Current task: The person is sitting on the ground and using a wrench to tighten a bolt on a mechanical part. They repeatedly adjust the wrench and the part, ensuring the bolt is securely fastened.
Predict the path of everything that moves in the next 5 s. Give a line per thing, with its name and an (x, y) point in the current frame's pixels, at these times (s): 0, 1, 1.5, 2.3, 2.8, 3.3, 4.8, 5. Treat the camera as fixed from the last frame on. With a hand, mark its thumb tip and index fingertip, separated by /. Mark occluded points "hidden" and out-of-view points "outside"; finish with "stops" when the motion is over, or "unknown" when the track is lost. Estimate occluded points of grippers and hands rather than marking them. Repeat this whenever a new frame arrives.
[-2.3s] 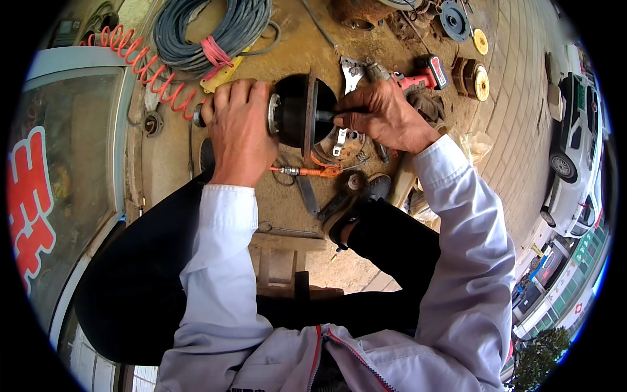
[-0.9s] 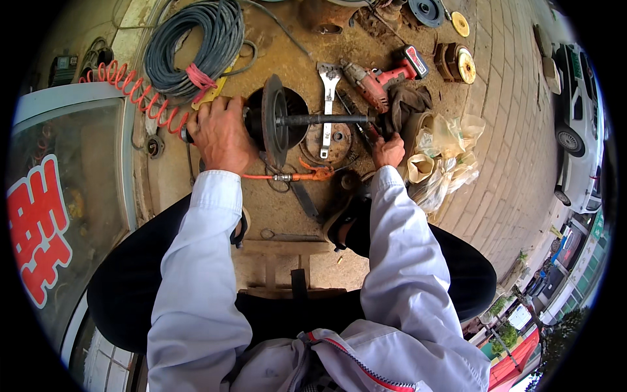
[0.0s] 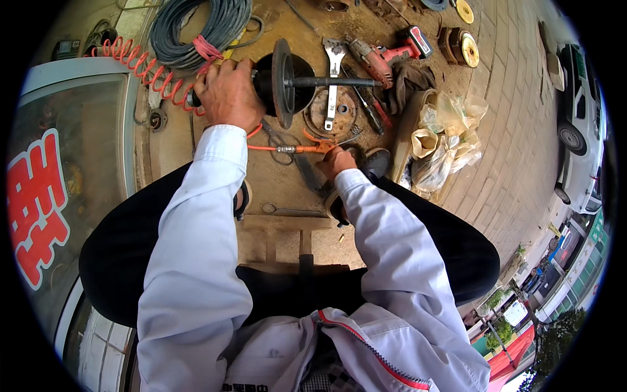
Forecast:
motor rotor with shaft and round flange: (272, 83) (287, 90) (287, 92) (286, 92) (282, 91) (278, 91) (281, 87) (285, 87)
flat gray metal blade: (308, 172) (340, 114) (335, 112) (313, 109) (308, 112) (307, 112) (316, 112) (331, 111)
left hand: (254, 94)/(250, 64) (256, 100)/(256, 69) (256, 102)/(258, 72) (255, 101)/(256, 72) (257, 104)/(256, 72) (270, 129)/(262, 69) (293, 129)/(280, 73) (297, 127)/(281, 71)
right hand: (322, 164)/(331, 160) (331, 112)/(335, 109) (321, 105)/(322, 106) (309, 104)/(311, 98) (306, 113)/(318, 103) (302, 105)/(306, 115) (321, 101)/(310, 103) (324, 100)/(320, 104)

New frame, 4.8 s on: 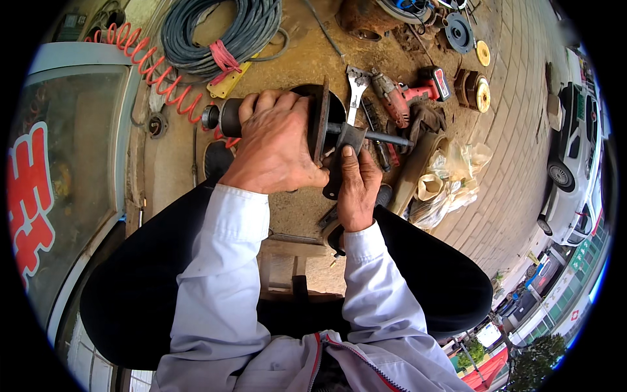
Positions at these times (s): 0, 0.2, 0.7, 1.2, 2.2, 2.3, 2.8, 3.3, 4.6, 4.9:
flat gray metal blade: (343, 157) (357, 156) (353, 152) (350, 149) (343, 143) (345, 143) (350, 147) (352, 147) (362, 149) (363, 150)
left hand: (316, 171)/(311, 107) (321, 169)/(313, 105) (339, 149)/(314, 102) (337, 142)/(320, 103) (336, 140)/(319, 102) (338, 141)/(320, 102) (339, 142)/(318, 105) (340, 140)/(320, 102) (335, 147)/(319, 105) (334, 147)/(316, 104)
right hand: (351, 147)/(336, 144) (351, 143)/(344, 145) (344, 146)/(343, 139) (341, 140)/(340, 141) (338, 130)/(334, 141) (341, 131)/(336, 139) (343, 132)/(339, 142) (344, 135)/(340, 144) (351, 138)/(349, 141) (352, 135)/(349, 139)

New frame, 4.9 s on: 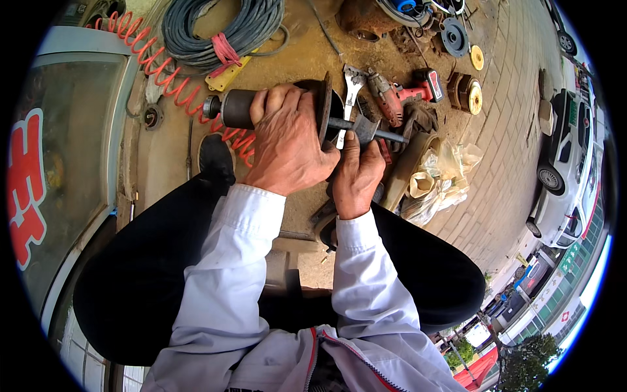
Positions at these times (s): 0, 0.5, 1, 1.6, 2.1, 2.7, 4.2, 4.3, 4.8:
flat gray metal blade: (357, 144) (356, 146) (346, 147) (350, 148) (345, 170) (326, 149) (331, 142) stops
left hand: (328, 141)/(311, 99) (331, 139)/(312, 99) (325, 140)/(316, 96) (321, 138)/(312, 96) (330, 147)/(314, 98) (314, 146)/(319, 101) (321, 142)/(312, 89) (321, 142)/(311, 90) (327, 141)/(311, 89)
right hand: (345, 129)/(342, 133) (347, 136)/(344, 139) (340, 140)/(336, 138) (343, 136)/(338, 140) (347, 154)/(356, 139) (315, 157)/(336, 141) (318, 151)/(334, 159) (319, 149)/(333, 159) (326, 144)/(334, 158)

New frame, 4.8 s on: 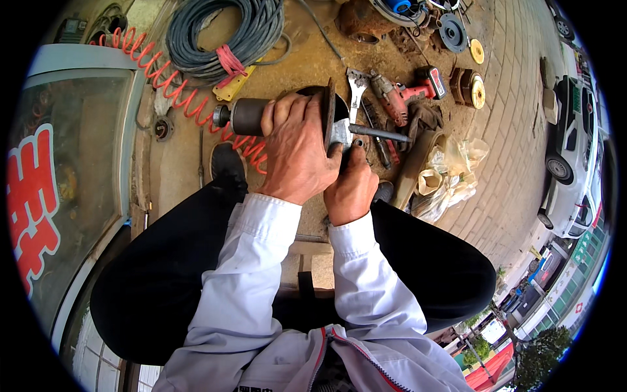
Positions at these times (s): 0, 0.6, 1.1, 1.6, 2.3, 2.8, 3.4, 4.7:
flat gray metal blade: (342, 146) (367, 163) (348, 150) (356, 145) (355, 142) (357, 150) (353, 152) (353, 159)
left hand: (335, 144)/(317, 95) (341, 147)/(320, 94) (333, 146)/(319, 90) (333, 144)/(320, 92) (332, 145)/(319, 91) (333, 147)/(320, 90) (284, 141)/(294, 91) (283, 130)/(290, 93)
right hand: (335, 148)/(343, 160) (372, 148)/(360, 156) (351, 147)/(344, 158) (355, 141)/(349, 154) (354, 136)/(350, 146) (352, 144)/(346, 153) (354, 147)/(349, 162) (353, 147)/(350, 152)

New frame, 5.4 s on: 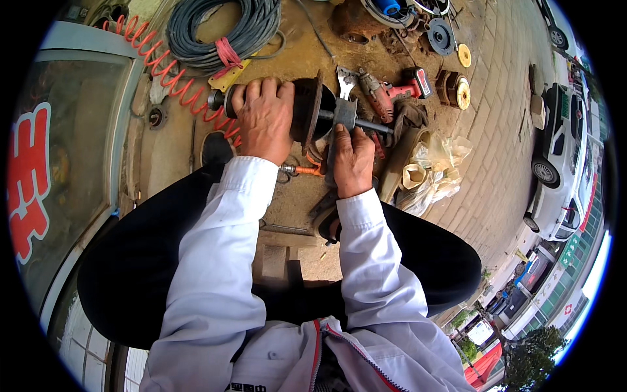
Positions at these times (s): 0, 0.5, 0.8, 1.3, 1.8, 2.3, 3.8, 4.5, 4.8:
flat gray metal blade: (340, 134) (339, 139) (341, 131) (336, 139) (339, 132) (334, 157) (363, 131) (335, 152) (335, 145)
left hand: (279, 116)/(288, 91) (274, 122)/(287, 89) (274, 116)/(285, 85) (272, 115)/(276, 87) (270, 116)/(277, 84) (268, 115)/(276, 86) (255, 126)/(272, 87) (269, 116)/(275, 91) (269, 109)/(276, 94)
right hand: (341, 126)/(337, 142) (339, 132)/(335, 145) (340, 124)/(336, 135) (336, 135)/(335, 149) (340, 129)/(338, 144) (337, 147)/(333, 162) (363, 117)/(368, 117) (337, 141)/(338, 146) (338, 134)/(343, 142)

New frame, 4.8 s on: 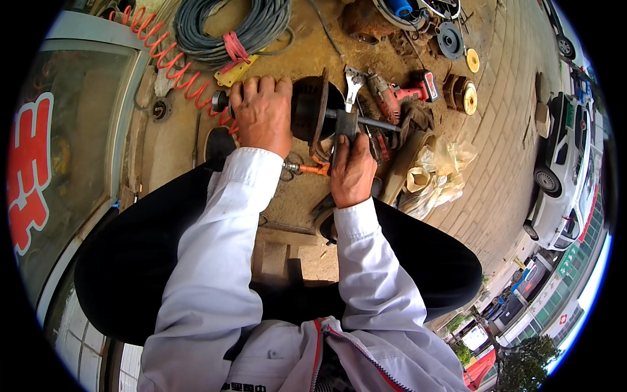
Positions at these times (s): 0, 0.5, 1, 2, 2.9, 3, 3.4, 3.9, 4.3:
flat gray metal blade: (343, 143) (347, 127) (343, 129) (321, 176) stops
dirty brown rag: (417, 119) (417, 119) (417, 119) (417, 119) (430, 121) (409, 118) (345, 100) (358, 124) (369, 106)
right hand: (345, 133)/(350, 141) (348, 126)/(353, 126) (345, 128)/(350, 131) (318, 174)/(320, 175) (457, 125)/(447, 120) (430, 119)/(423, 120) (344, 128)/(343, 115) (333, 112)/(338, 115) (336, 124)/(336, 106)

